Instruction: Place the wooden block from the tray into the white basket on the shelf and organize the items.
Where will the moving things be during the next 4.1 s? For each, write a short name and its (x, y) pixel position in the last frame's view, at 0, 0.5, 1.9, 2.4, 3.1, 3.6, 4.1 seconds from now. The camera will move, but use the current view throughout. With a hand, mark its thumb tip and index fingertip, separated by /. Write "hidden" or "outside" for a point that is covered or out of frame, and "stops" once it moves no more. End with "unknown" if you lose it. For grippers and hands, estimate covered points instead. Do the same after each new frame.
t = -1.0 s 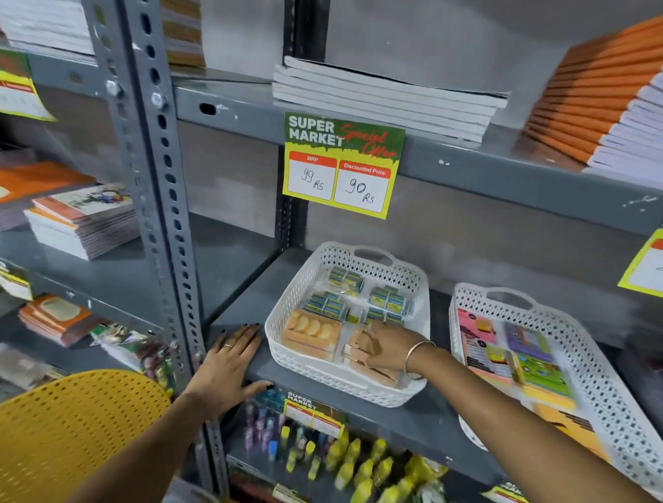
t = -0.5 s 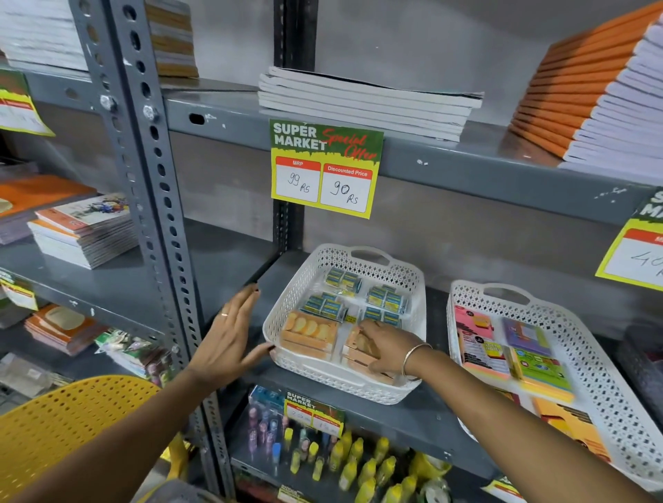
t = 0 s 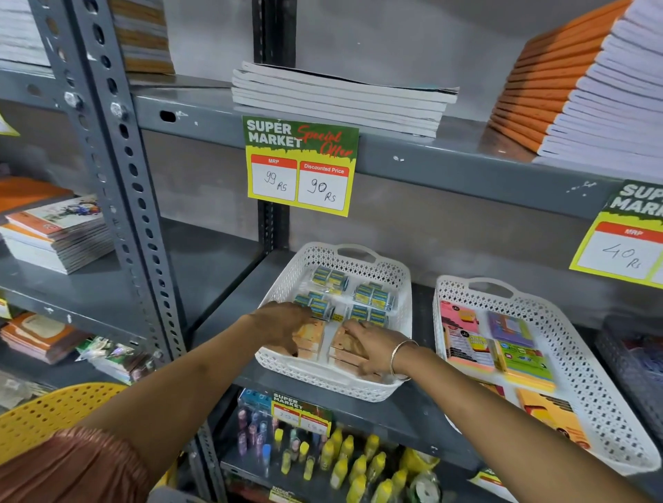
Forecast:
wooden block pack: (350, 351) (350, 350) (375, 357) (375, 357) hidden hidden hidden
wooden block pack with pale oval pieces: (305, 336) (304, 336) (326, 343) (326, 343) hidden hidden hidden
left hand: (297, 352)/(312, 318) (293, 352)/(312, 318) (496, 382)/(500, 383) (482, 402)/(483, 392) outside outside outside
right hand: (360, 371)/(344, 324) (365, 373)/(345, 324) (562, 433)/(544, 399) (566, 439)/(546, 396) outside outside outside

